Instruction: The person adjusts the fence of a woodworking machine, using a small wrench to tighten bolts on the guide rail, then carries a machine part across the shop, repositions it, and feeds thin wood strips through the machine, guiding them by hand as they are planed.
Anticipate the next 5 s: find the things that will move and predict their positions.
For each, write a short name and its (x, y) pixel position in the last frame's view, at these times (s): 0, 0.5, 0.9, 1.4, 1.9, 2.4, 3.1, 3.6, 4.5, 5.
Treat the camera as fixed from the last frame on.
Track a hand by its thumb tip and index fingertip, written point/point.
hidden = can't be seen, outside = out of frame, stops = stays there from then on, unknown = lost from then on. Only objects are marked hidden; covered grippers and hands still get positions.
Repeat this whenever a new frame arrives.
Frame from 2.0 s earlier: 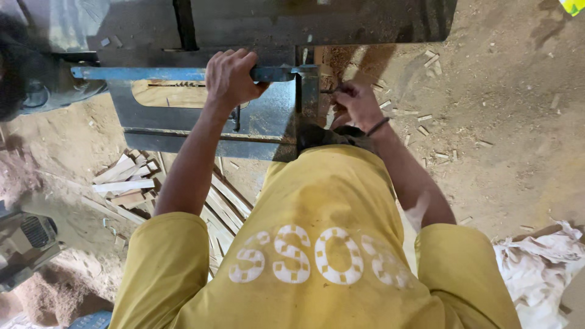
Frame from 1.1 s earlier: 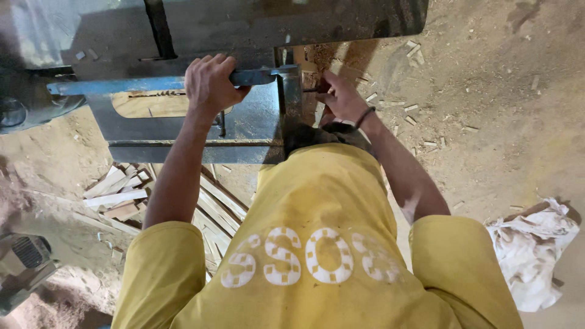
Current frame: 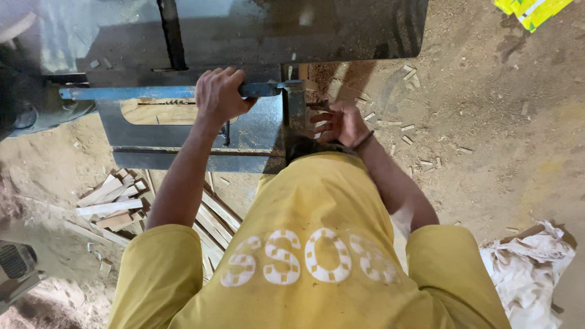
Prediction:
dark metal T-handle bolt: (321, 105) (321, 105) (320, 104) (323, 107) (335, 102) (346, 62) (355, 22) stops
dark metal T-handle bolt: (226, 133) (226, 133) (226, 133) (226, 133) (226, 133) (232, 130) (256, 121) (280, 110) (322, 92) (319, 98)
left hand: (255, 91)/(240, 86) (257, 91)/(243, 85) (257, 92)/(241, 86) (256, 92)/(241, 83) (258, 93)/(243, 84) (243, 131)/(227, 115) (267, 122)/(250, 94) (300, 68)/(300, 43) (279, 84)/(269, 73) (277, 88)/(265, 80)
right hand: (329, 103)/(308, 106) (326, 109)/(324, 86) (327, 99)/(320, 96) (322, 108)/(315, 100) (338, 105)/(335, 94) (349, 72)/(348, 56) (315, 93)/(313, 63) (366, 77)/(360, 74) (320, 87)/(316, 83) (319, 92)/(315, 90)

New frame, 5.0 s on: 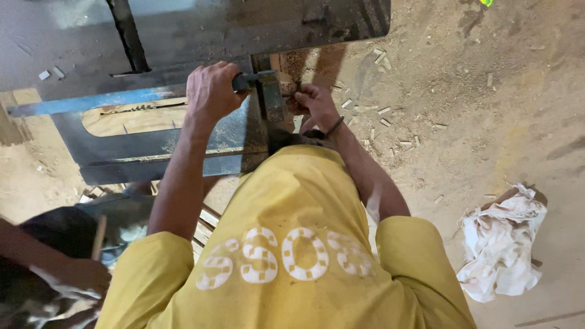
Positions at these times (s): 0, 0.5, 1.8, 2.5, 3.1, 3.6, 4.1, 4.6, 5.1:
dark metal T-handle bolt: (292, 95) (287, 95) (280, 102) (283, 105) (283, 109) (278, 110) (279, 110) stops
left hand: (249, 89)/(236, 82) (241, 92)/(231, 80) (235, 97)/(223, 89) (236, 96)/(226, 91) (233, 104)/(223, 92) (230, 102)/(219, 93) (231, 101)/(223, 93) (235, 102)/(226, 94) (234, 104)/(228, 95)
right hand: (292, 88)/(287, 87) (285, 91)/(284, 92) (285, 102)/(275, 99) (285, 94)/(282, 108) (280, 105)/(278, 113) (278, 105)/(276, 102) (286, 100)/(273, 105) (281, 112)/(279, 111) (284, 118)/(284, 109)

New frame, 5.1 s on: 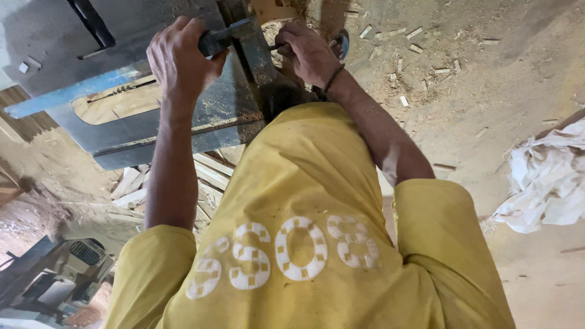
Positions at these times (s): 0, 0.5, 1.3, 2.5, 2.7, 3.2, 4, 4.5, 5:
dark metal T-handle bolt: (279, 47) (281, 53) (276, 49) (274, 48) (279, 47) (270, 35) (262, 32) (269, 33) (261, 33)
left hand: (217, 47)/(206, 37) (222, 51)/(207, 42) (219, 50)/(205, 43) (279, 73)/(266, 42) (284, 57)/(272, 47) (259, 20)/(269, 25) (253, 51)/(267, 19) (269, 21)/(273, 21) outside
right hand: (283, 54)/(279, 41) (279, 51)/(280, 52) (276, 48)/(281, 50) (265, 25)/(261, 39) (261, 22)/(259, 30) (274, 26)/(270, 29) (257, 14)/(252, 14) (267, 19)/(265, 27) (263, 16)/(260, 31)

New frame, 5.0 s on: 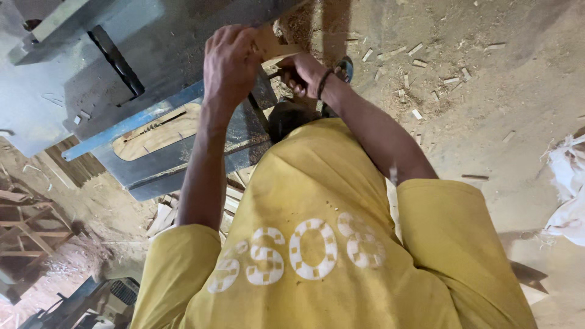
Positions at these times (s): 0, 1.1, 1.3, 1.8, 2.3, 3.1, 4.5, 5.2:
dark metal T-handle bolt: (279, 73) (292, 67) (302, 65) (300, 68) (304, 65) (304, 67) stops
left hand: (261, 46)/(256, 33) (196, 59)/(191, 64) (199, 60)/(196, 66) (203, 63)/(201, 71) (202, 60)/(200, 67) (208, 62)/(205, 69) (208, 62)/(206, 68) (211, 65)/(210, 71)
right hand: (279, 60)/(278, 72) (293, 70)/(292, 57) (293, 46)/(302, 53) (304, 80)/(301, 55) (311, 44)/(317, 50) (311, 82)/(300, 55) (300, 69)/(297, 56) (303, 82)/(296, 54)

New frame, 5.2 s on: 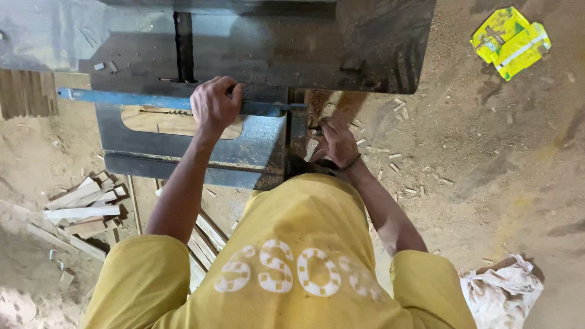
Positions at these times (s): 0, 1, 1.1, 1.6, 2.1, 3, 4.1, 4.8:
right hand: (310, 135)/(315, 112) (324, 115)/(329, 114) (320, 132)/(325, 110) (314, 127)/(317, 124) (320, 112)/(323, 122) (321, 131)/(327, 118) (327, 143)/(317, 139) (324, 123)/(320, 135)

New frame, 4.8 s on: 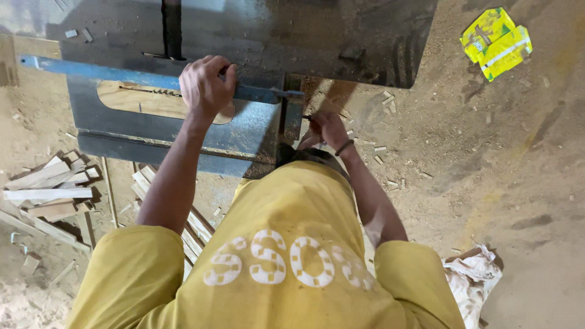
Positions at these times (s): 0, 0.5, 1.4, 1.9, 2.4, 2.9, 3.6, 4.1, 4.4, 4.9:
dark metal T-handle bolt: (351, 57) (351, 57) (351, 57) (351, 57) (351, 57) (346, 52) (87, 178) outside outside outside
left hand: (235, 62)/(229, 65) (234, 64)/(228, 67) (236, 61)/(230, 64) (229, 62)/(223, 67) (224, 61)/(220, 64) (238, 53)/(234, 53) (153, 171)/(149, 162) outside outside outside/(12, 197)
right hand: (312, 109)/(307, 121) (316, 118)/(308, 124) (315, 103)/(306, 99) (307, 129)/(309, 101) (297, 138)/(307, 100) (348, 54)/(359, 36) (165, 142)/(163, 137) outside outside (11, 85)/(18, 78)

